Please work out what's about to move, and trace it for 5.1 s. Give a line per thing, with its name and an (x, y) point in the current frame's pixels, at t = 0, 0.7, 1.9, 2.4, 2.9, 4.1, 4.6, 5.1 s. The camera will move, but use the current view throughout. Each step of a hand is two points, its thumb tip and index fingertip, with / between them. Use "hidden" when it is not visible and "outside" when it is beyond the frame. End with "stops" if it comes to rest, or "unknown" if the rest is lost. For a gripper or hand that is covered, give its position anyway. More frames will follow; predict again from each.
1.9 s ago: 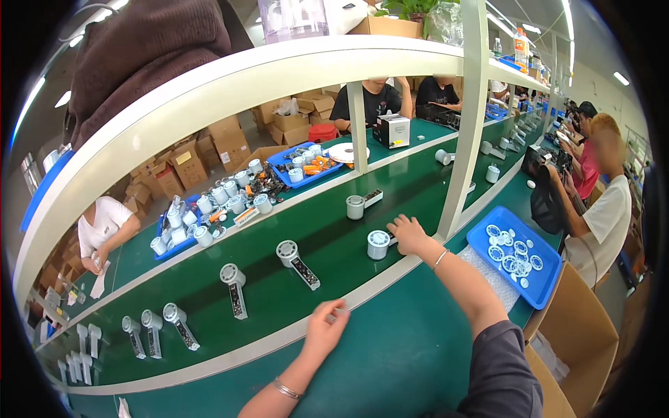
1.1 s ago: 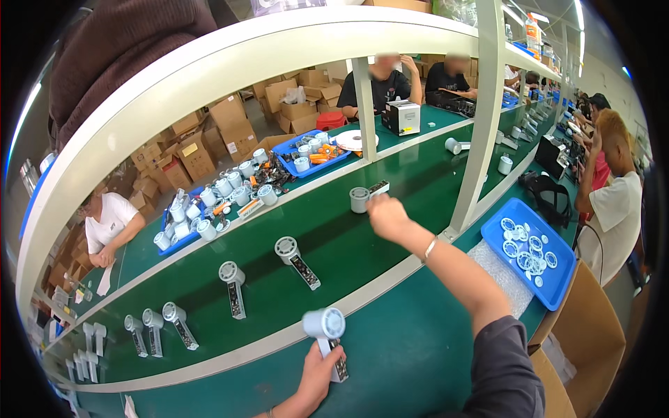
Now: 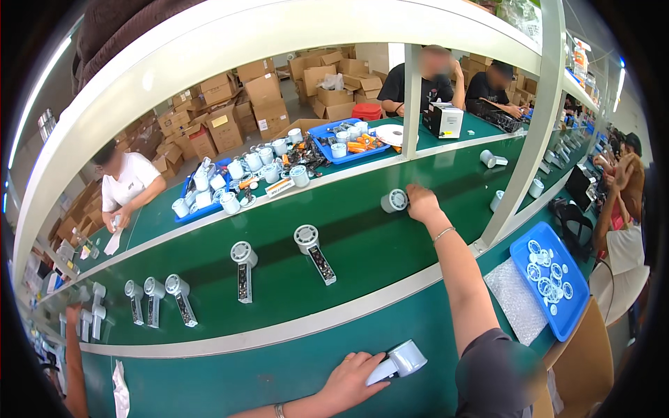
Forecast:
light blue handheld fan: (400, 362) (366, 326) (351, 307) stops
light blue handheld fan: (397, 201) (394, 259) (395, 301) (396, 302) (400, 307) stops
left hand: (386, 382)/(383, 357) (365, 349)/(366, 341) (355, 326)/(357, 316) stops
right hand: (412, 203)/(410, 192) (398, 269)/(404, 277) (398, 316)/(393, 311) (398, 317)/(393, 310) (401, 322)/(398, 307) stops

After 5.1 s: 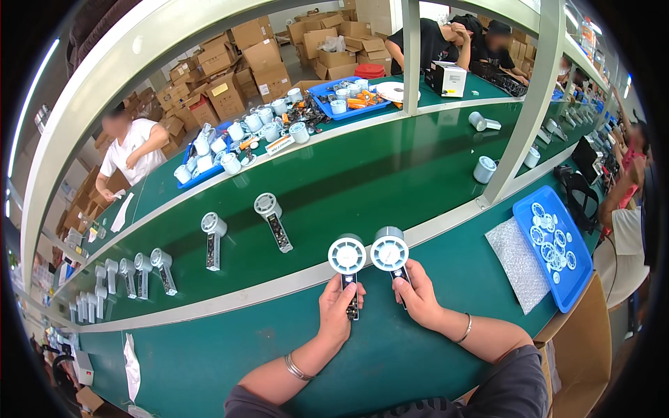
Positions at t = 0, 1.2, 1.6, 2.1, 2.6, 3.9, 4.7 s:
light blue handheld fan: (348, 265) (348, 265) (348, 265) (348, 263) (351, 262) (334, 340) (316, 313)
light blue handheld fan: (392, 260) hidden (389, 260) (392, 259) (392, 256) (436, 303) (489, 285)
left hand: (353, 285)/(355, 272) (352, 283)/(355, 277) (353, 283)/(356, 277) (352, 283)/(355, 277) (356, 284)/(356, 273) (315, 363)/(312, 340) (311, 352)/(295, 325)

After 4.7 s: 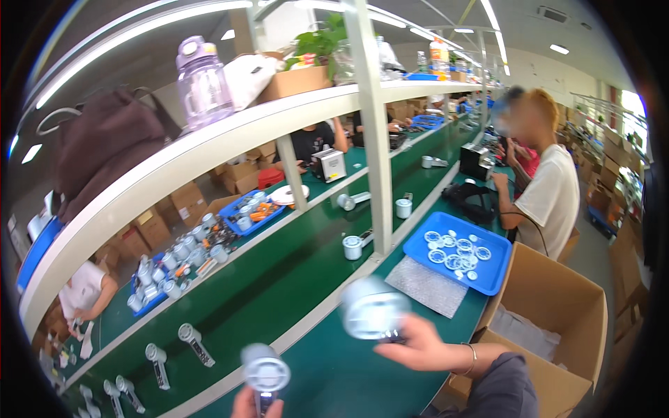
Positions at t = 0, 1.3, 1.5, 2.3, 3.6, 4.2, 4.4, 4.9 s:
light blue handheld fan: (266, 378) outside (224, 389) outside (221, 353) (221, 315) (218, 309) (213, 323)
light blue handheld fan: (376, 315) (474, 366) (383, 272) (465, 381) (314, 308) (272, 289) (263, 281) (264, 290)
left hand: (273, 407)/(254, 391) (249, 409)/(221, 403) (249, 403)/(228, 395) outside (230, 380)/(211, 359) (239, 325)/(229, 324) (231, 320)/(222, 319) (223, 326)/(210, 320)
right hand: (388, 356)/(390, 347) (396, 360)/(407, 320) (374, 331)/(369, 297) (396, 366)/(410, 317) (330, 334)/(313, 318) (280, 312)/(284, 307) (272, 297)/(278, 295) (320, 256)/(317, 252)

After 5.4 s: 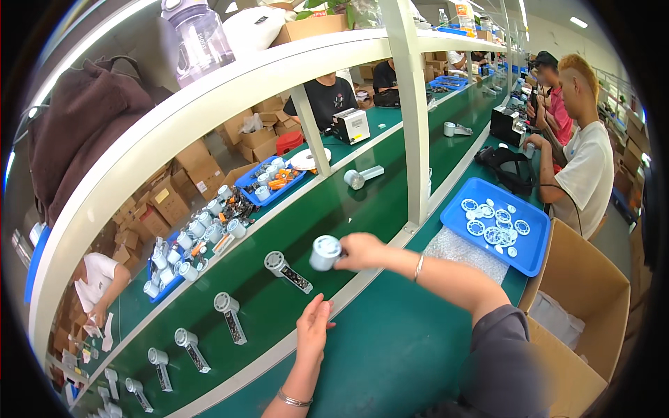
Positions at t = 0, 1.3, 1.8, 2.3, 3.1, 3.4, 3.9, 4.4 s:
light blue handheld fan: (329, 253) (302, 353) (304, 352) (325, 348) (308, 354) (292, 354) (296, 331) (301, 328)
light blue handheld fan: hidden hidden hidden hidden hidden (390, 296) (346, 300) (345, 305)
left hand: (326, 305)/(325, 295) (353, 331)/(339, 320) (353, 329)/(344, 323) (365, 324)/(359, 317) (348, 324)/(351, 322) (341, 328)/(340, 321) (335, 340)/(335, 336) (336, 341)/(334, 336)

